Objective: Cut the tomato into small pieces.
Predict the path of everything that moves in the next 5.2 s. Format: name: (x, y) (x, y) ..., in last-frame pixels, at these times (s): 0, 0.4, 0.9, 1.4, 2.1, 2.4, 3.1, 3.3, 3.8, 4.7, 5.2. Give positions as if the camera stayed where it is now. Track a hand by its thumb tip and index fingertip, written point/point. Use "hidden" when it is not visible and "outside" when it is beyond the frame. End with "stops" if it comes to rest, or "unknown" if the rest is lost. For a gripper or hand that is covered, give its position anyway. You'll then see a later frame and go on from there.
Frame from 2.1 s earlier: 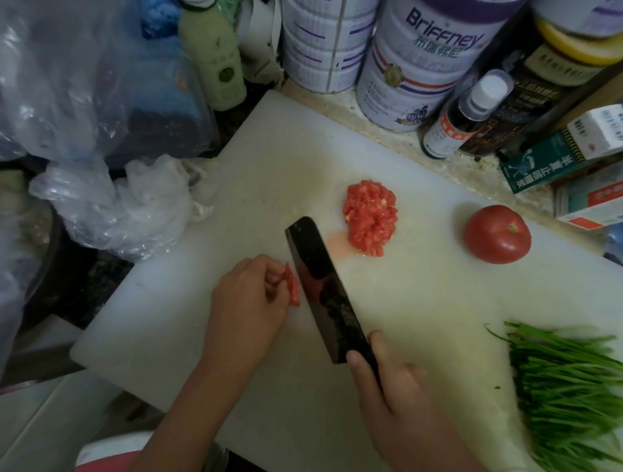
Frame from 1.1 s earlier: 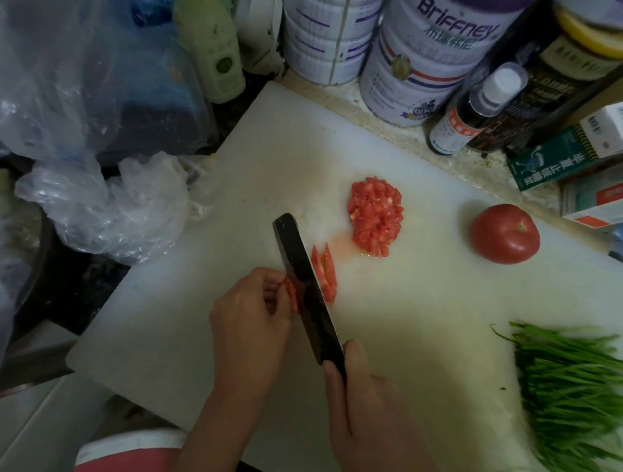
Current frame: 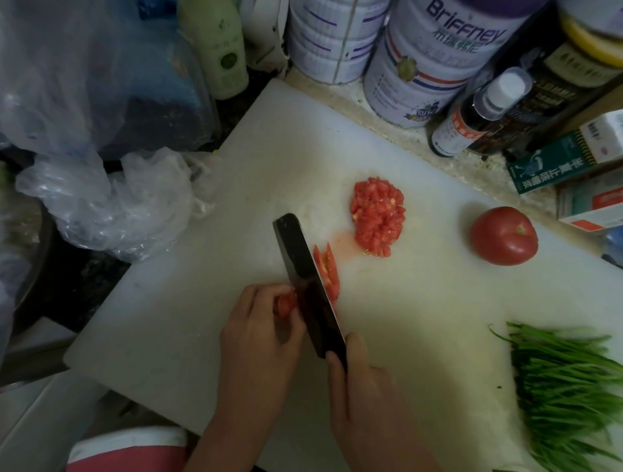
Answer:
black kitchen knife: (312, 292) (314, 289) (379, 308) (401, 328) (396, 346) (375, 346) (391, 343) (399, 334) (390, 309) (409, 302) (417, 303)
sliced tomato pieces: (287, 303) (282, 305) (312, 297) (316, 285) (304, 297) (300, 305) (303, 287) (317, 273) (313, 279) stops
left hand: (293, 316)/(294, 298) (287, 319)/(291, 300) (285, 317)/(283, 300) (327, 340)/(314, 322) (314, 334)/(314, 324) (308, 335)/(307, 320) (303, 313)/(301, 320) (320, 290)/(316, 291) (286, 321)/(264, 307) (271, 328)/(268, 314) (272, 291)/(278, 284)
right hand: (324, 369)/(332, 335) (329, 354)/(329, 328) (411, 389)/(410, 379) (446, 417)/(432, 389) (432, 411)/(431, 408) (426, 420)/(411, 407) (447, 437)/(433, 395) (434, 421)/(424, 420) (416, 376)/(432, 387) (451, 371)/(444, 363) (456, 361)/(451, 355)

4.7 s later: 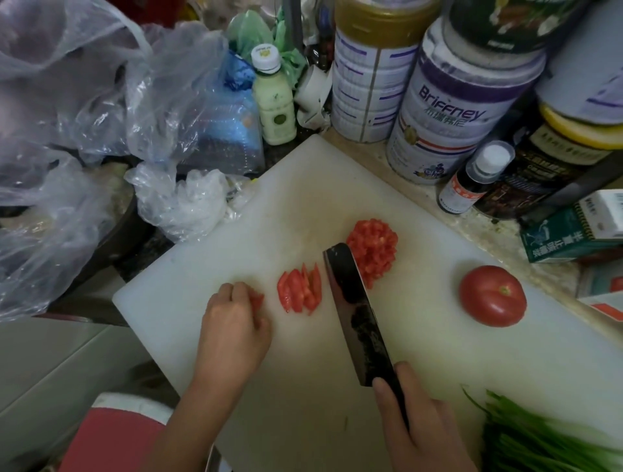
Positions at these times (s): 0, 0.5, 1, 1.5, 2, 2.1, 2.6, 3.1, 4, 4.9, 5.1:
black kitchen knife: (358, 319) (369, 324) (378, 322) (354, 317) (340, 325) (338, 330) (345, 359) (325, 334) (335, 338) (318, 296) (325, 328)
sliced tomato pieces: (299, 290) (299, 290) (299, 289) (298, 292) (307, 289) (308, 290) (322, 313) (311, 317) (311, 313) stops
left hand: (254, 320)/(254, 307) (259, 287)/(264, 281) (277, 291)/(284, 280) (309, 311)/(288, 281) (315, 302)/(296, 276) (314, 305)/(299, 277) (300, 322)/(319, 299) (303, 323)/(314, 295) (302, 315)/(305, 305) (306, 312)/(305, 307) (304, 310)/(302, 307)
right hand: (374, 387)/(380, 387) (387, 384)/(392, 384) (393, 377)/(402, 387) (363, 366)/(365, 367) (345, 371)/(356, 371) (342, 376)/(352, 357) (350, 434)/(349, 421) (306, 390)/(316, 401) (319, 399)/(328, 406) (306, 385)/(329, 352) (317, 379)/(329, 383)

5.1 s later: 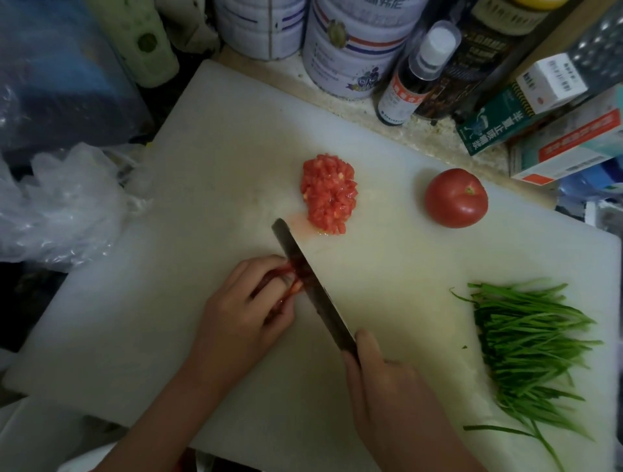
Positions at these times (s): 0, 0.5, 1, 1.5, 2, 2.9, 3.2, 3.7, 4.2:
black kitchen knife: (318, 295) (333, 250) (317, 283) (295, 286) (304, 292) (309, 268) (308, 285) (287, 287) (290, 278)
sliced tomato pieces: (288, 282) (286, 290) (281, 289) (286, 285) (285, 287) (276, 293) (278, 289) (286, 286) (282, 284)
left hand: (285, 285)/(280, 281) (287, 293)/(286, 277) (280, 293)/(276, 277) (281, 292)/(276, 283) (280, 291)/(274, 286) (287, 298)/(280, 280) (278, 296)/(272, 282) (276, 292)/(270, 289) (274, 290)/(268, 291)
right hand: (334, 351)/(343, 347) (358, 309)/(362, 312) (351, 358)/(349, 360) (314, 336)/(323, 326) (320, 352)/(328, 328) (335, 335)/(344, 337) (343, 360)/(347, 353) (309, 335)/(316, 324) (301, 334)/(310, 312)

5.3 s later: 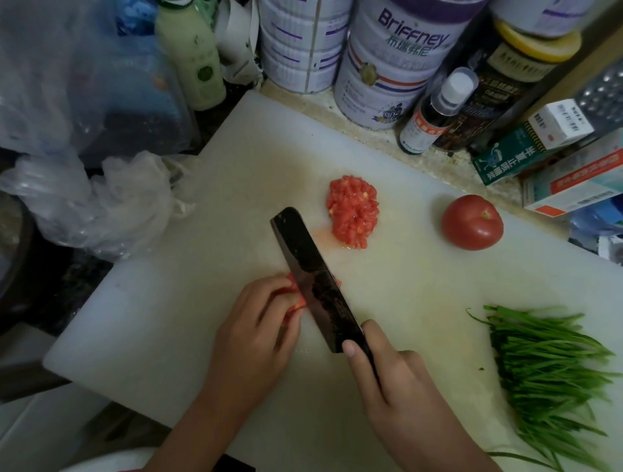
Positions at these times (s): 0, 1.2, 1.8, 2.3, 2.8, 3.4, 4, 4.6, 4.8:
black kitchen knife: (317, 286) (300, 253) (311, 277) (300, 282) (280, 259) (296, 243) (309, 275) (306, 275) (307, 280)
sliced tomato pieces: (297, 296) (295, 292) (288, 298) (293, 296) (314, 288) (296, 307) (282, 303) (282, 296) (281, 296)
left hand: (293, 305)/(291, 299) (290, 304)/(287, 303) (281, 312)/(279, 297) (286, 304)/(283, 304) (284, 306)/(283, 305) (280, 308)/(280, 308) (269, 323)/(260, 299) (242, 290)/(238, 287) (264, 296)/(263, 301)
right hand: (350, 355)/(354, 357) (322, 289)/(320, 271) (344, 348)/(338, 326) (319, 334)/(321, 310) (298, 309)/(308, 305) (314, 281)/(316, 279) (336, 336)/(333, 322) (331, 335)/(335, 330) (328, 352)/(329, 327)

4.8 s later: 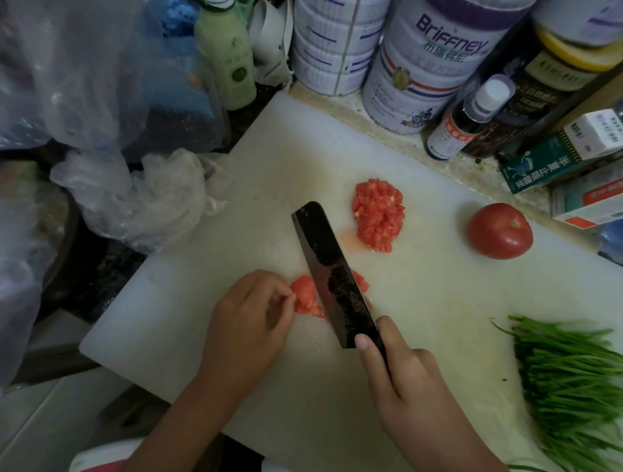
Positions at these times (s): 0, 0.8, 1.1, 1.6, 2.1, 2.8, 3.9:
black kitchen knife: (336, 281) (323, 282) (309, 282) (321, 284) (329, 283) (331, 285) (321, 272)
sliced tomato pieces: (307, 296) (312, 298) (337, 293) (341, 292) (313, 297) (312, 300) (306, 299)
left hand: (291, 295)/(288, 300) (298, 305)/(301, 296) (297, 302)/(296, 304) (301, 303)/(301, 301) (300, 301)/(301, 297) (306, 305)/(305, 298) (300, 310)/(302, 296)
right hand: (358, 353)/(355, 329) (343, 337)/(339, 332) (320, 334)/(329, 320) (352, 348)/(345, 296) (351, 329)/(355, 299) (341, 348)/(340, 324) (356, 332)/(346, 291)

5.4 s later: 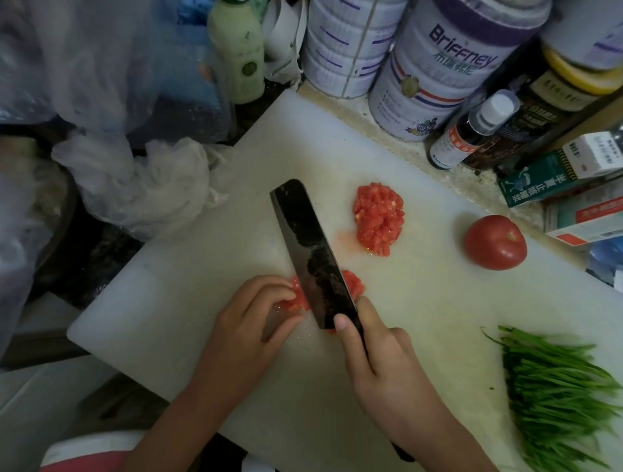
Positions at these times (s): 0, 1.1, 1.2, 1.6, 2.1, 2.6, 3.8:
black kitchen knife: (314, 261) (313, 292) (306, 271) (324, 266) (293, 277) (312, 296) (321, 287)
sliced tomato pieces: (298, 297) (337, 291) (338, 288) (301, 292) (328, 288) (337, 290) (347, 293)
left hand: (298, 309)/(292, 297) (285, 302)/(284, 301) (285, 304)/(284, 302) (286, 307)/(285, 298) (281, 304)/(282, 298) (280, 302)/(280, 302) (277, 287)/(271, 297)
right hand: (345, 325)/(336, 294) (335, 341)/(337, 308) (332, 314)/(334, 285) (352, 329)/(343, 298) (311, 330)/(315, 307) (345, 367)/(336, 313) (346, 333)/(347, 309)

